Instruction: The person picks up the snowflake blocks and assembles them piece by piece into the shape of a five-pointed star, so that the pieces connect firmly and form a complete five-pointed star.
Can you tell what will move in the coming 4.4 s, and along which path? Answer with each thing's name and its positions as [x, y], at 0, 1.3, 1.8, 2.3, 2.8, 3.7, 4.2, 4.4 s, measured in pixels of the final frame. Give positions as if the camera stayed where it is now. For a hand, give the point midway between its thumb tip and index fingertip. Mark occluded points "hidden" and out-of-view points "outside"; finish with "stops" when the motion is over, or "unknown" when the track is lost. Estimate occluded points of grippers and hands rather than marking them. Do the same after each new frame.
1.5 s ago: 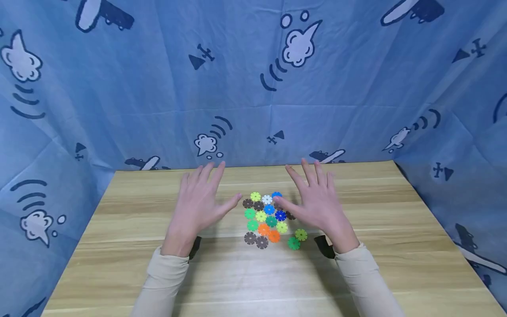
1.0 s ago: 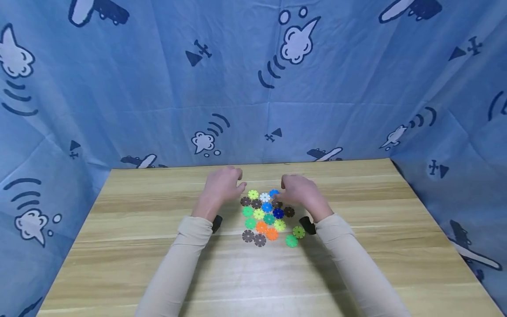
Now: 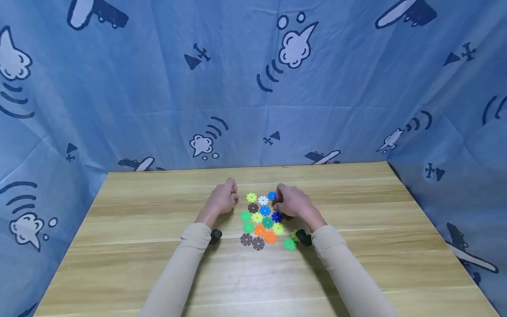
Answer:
brown snowflake block: [276, 202] [259, 189] [259, 190] [259, 192] [257, 195] [260, 184] [246, 178] [243, 179]
left hand: [246, 194] [261, 189] [262, 190] [263, 191] [259, 194] [262, 189] [252, 189] [251, 190]
right hand: [284, 203] [273, 192] [273, 193] [273, 194] [270, 195] [272, 183] [277, 179] [279, 191]

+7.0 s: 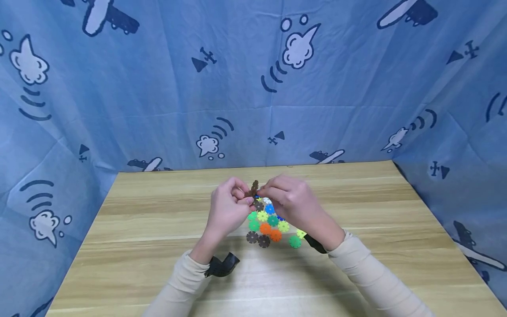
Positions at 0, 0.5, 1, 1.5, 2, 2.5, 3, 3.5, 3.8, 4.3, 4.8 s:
brown snowflake block: [252, 194] [256, 193] [271, 181] [336, 161] [352, 186] stops
brown snowflake block: [255, 185] [260, 185] [279, 171] [353, 164] [357, 171] [361, 178] [365, 186] stops
light blue snowflake block: [261, 191] [262, 195] [277, 180] [343, 162] [349, 170] [355, 180] [362, 189] stops
brown snowflake block: [252, 237] [252, 237] [252, 237] [252, 237] [254, 237] [251, 238] [255, 214] [253, 198] stops
white snowflake block: [267, 201] [267, 201] [267, 201] [267, 201] [267, 201] [267, 201] [267, 201] [268, 198] [273, 200] [267, 188] [263, 197]
left hand: [258, 198] [266, 196] [273, 184] [266, 224] [265, 233] [260, 241] [266, 217] [263, 202] [263, 201] [263, 197] [267, 200]
right hand: [272, 193] [277, 195] [292, 180] [353, 164] [371, 189] [358, 176] [295, 181] [275, 199] [279, 200] [277, 189] [275, 196]

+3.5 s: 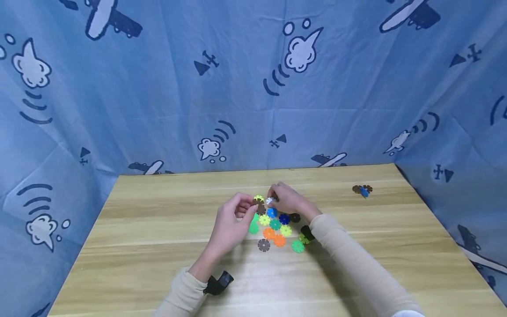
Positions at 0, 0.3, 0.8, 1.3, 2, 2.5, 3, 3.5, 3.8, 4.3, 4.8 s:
brown snowflake block: [256, 203] [256, 202] [257, 200] [258, 203] [257, 206] [259, 216] [260, 211] [256, 207] stops
white snowflake block: [270, 202] [275, 204] [270, 191] [267, 201] [264, 205] [262, 210] [265, 210] [260, 201] [256, 200] stops
right hand: [277, 202] [281, 203] [280, 193] [277, 200] [275, 202] [275, 210] [275, 208] [278, 192] [280, 185] [281, 213] [282, 213]

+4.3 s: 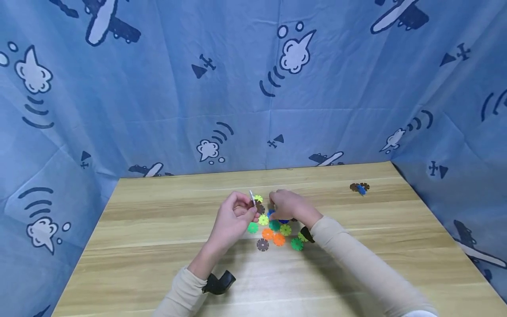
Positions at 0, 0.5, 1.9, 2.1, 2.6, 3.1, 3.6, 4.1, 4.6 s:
brown snowflake block: [253, 204] [255, 204] [257, 205] [256, 207] [259, 216] [260, 208] [272, 194] [311, 166] [338, 186]
white snowflake block: [253, 197] [253, 197] [257, 196] [256, 199] [258, 206] [261, 199] [277, 186] [321, 167] [333, 177]
light blue snowflake block: [272, 214] [272, 212] [265, 201] [263, 203] [264, 212] [266, 205] [281, 193] [317, 171] [345, 188]
left hand: [263, 208] [264, 207] [265, 208] [263, 210] [264, 215] [268, 208] [263, 203] [260, 223] [259, 227]
right hand: [279, 212] [280, 212] [275, 200] [274, 201] [275, 208] [276, 206] [290, 193] [329, 173] [356, 195]

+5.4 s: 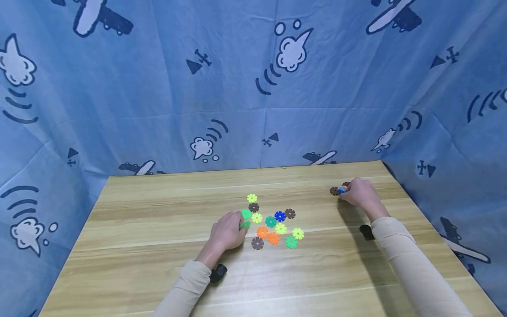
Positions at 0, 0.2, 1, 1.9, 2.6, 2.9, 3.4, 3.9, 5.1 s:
light green snowflake block: [246, 225] [243, 220] [255, 208] [253, 205] [251, 207] [251, 206] [254, 206] [254, 210] [257, 222]
teal snowflake block: [271, 222] [271, 222] [271, 222] [269, 221] [268, 185] [261, 186] [258, 198] [258, 202] [262, 217]
left hand: [250, 230] [251, 225] [264, 212] [262, 208] [262, 209] [261, 208] [262, 209] [260, 212] [261, 221]
right hand: [355, 198] [353, 199] [296, 184] [279, 224] [276, 188] [273, 189] [271, 199] [272, 202] [275, 215]

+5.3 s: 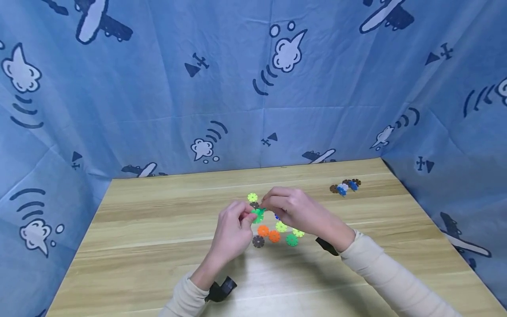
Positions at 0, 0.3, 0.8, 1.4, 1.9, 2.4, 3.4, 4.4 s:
light green snowflake block: [257, 216] [257, 209] [249, 205] [249, 204] [251, 205] [252, 205] [252, 206] [255, 212]
teal snowflake block: [261, 211] [261, 204] [247, 193] [245, 193] [247, 193] [249, 194] [250, 195] [255, 200]
dark blue snowflake block: [277, 217] [277, 217] [277, 217] [279, 214] [279, 211] [280, 206] [259, 199] [261, 207]
left hand: [264, 217] [266, 211] [258, 207] [258, 206] [260, 206] [261, 207] [262, 208] [263, 212]
right hand: [274, 209] [271, 198] [272, 176] [287, 213] [285, 212] [286, 207] [272, 199] [274, 206]

